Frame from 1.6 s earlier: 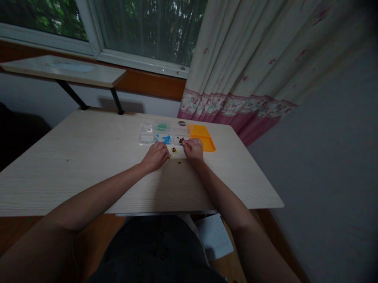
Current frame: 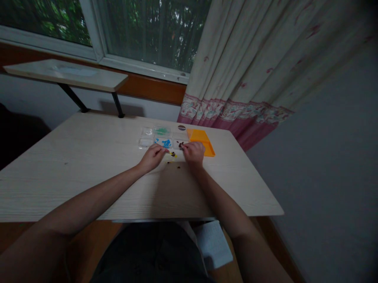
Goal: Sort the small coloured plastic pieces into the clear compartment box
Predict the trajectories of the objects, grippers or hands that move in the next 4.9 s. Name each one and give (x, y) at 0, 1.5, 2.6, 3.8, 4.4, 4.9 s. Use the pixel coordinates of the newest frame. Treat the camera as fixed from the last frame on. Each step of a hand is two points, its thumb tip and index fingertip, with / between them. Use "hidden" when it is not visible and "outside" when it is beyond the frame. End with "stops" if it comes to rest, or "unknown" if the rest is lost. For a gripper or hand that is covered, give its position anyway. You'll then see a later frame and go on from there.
small dark brown plastic piece: (168, 163) (167, 162) (167, 154) (183, 145) hidden hidden
left hand: (165, 150)/(168, 152) (168, 163)/(168, 162) (167, 153)/(166, 157) (166, 156)/(172, 151) (169, 160)/(172, 156) (165, 157)/(170, 156)
right hand: (183, 147)/(183, 147) (188, 145)/(186, 144) (169, 158)/(168, 157) (184, 143)/(182, 146) (182, 145)/(182, 147) (178, 150)/(176, 149)

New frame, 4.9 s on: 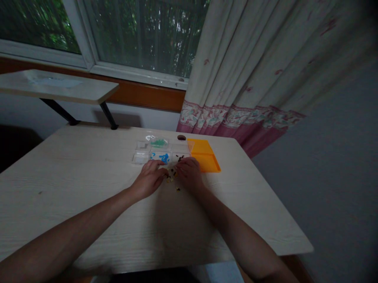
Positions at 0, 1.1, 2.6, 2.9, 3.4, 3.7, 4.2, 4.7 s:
small dark brown plastic piece: (169, 177) (165, 176) (165, 178) (166, 178) (190, 156) (189, 158) hidden hidden
left hand: (162, 176)/(168, 175) (159, 176)/(166, 175) (166, 177)/(163, 181) (165, 176)/(163, 181) (161, 170)/(162, 173) (161, 171)/(162, 173) (161, 176)/(163, 173) (162, 177)/(163, 176)
right hand: (177, 167)/(175, 167) (176, 170)/(174, 170) (169, 181)/(166, 179) (170, 181)/(166, 181) (192, 157)/(192, 159) stops

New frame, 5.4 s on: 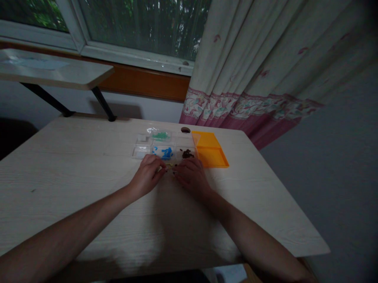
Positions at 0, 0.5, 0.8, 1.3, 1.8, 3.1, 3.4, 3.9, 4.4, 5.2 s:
small dark brown plastic piece: (166, 169) (169, 172) (169, 173) (169, 172) (192, 155) hidden hidden hidden hidden hidden
left hand: (165, 169)/(165, 169) (169, 171)/(167, 171) (169, 171)/(168, 173) (169, 172)/(168, 175) (167, 170)/(171, 168) (168, 177)/(170, 175) (168, 176)/(168, 176) (168, 177)/(166, 175) (167, 178)/(163, 171) (165, 176)/(161, 174)
right hand: (177, 174)/(173, 169) (172, 176)/(170, 174) (171, 177)/(170, 174) (172, 178)/(170, 175) (192, 156)/(191, 157) (190, 157)/(187, 156) (190, 157)/(187, 156) stops

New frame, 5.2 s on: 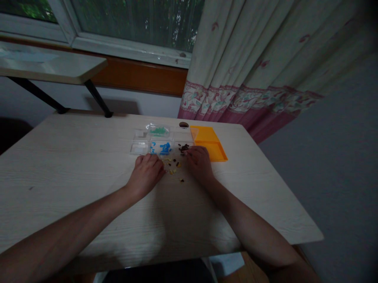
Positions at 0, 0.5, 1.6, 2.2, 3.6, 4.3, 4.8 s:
left hand: (164, 171)/(160, 169) (165, 171)/(168, 168) (169, 167)/(169, 168) (168, 166)/(167, 168) (164, 170)/(171, 159) (165, 171)/(169, 163) (166, 173)/(168, 171)
right hand: (186, 153)/(184, 152) (186, 153)/(183, 152) (170, 171)/(169, 168) (169, 170)/(169, 171) (181, 164)/(175, 164) (181, 165)/(173, 164) (185, 161)/(176, 159)

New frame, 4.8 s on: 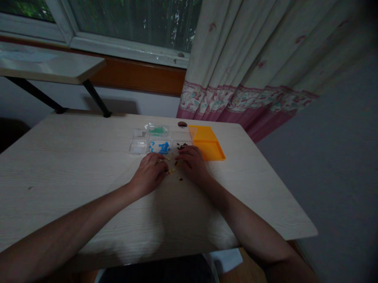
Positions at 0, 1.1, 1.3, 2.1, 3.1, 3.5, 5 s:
small dark brown plastic piece: hidden (168, 162) (173, 160) (191, 147) hidden hidden hidden
small dark brown plastic piece: (176, 163) (176, 163) (176, 163) (176, 163) (176, 163) (176, 163) (167, 171)
left hand: (165, 172)/(167, 170) (166, 164)/(169, 165) (166, 168)/(172, 161) (165, 168)/(173, 159) (174, 177)/(178, 164) (168, 171)/(171, 165) (165, 170)/(166, 169)
right hand: (183, 160)/(175, 159) (173, 165)/(169, 164) (175, 163)/(173, 162) (193, 146)/(191, 146) (192, 145)/(189, 146) stops

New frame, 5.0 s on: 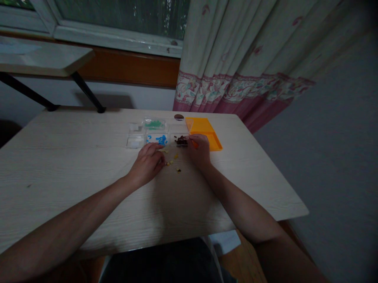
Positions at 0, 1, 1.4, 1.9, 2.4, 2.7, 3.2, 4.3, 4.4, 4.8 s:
small dark brown plastic piece: (179, 171) (179, 171) (179, 171) (179, 171) (179, 171) (179, 171) (179, 171) (161, 181) (156, 205) (153, 228)
small dark brown plastic piece: (165, 163) (164, 158) (162, 157) (165, 159) (165, 157) (189, 135) hidden hidden hidden hidden
left hand: (164, 162)/(164, 161) (163, 159)/(164, 158) (162, 154)/(162, 155) (163, 155)/(161, 158) (162, 155)/(161, 159) (161, 154)/(163, 159) (170, 170)/(176, 161) (164, 160)/(165, 161) (163, 159)/(164, 160) (164, 162)/(166, 162)
right hand: (187, 137)/(185, 139) (187, 137)/(185, 139) (183, 140)/(182, 141) (167, 162)/(165, 159) (171, 158)/(167, 156) (192, 136)/(191, 137) (191, 137)/(188, 138) (189, 138)/(187, 140) stops

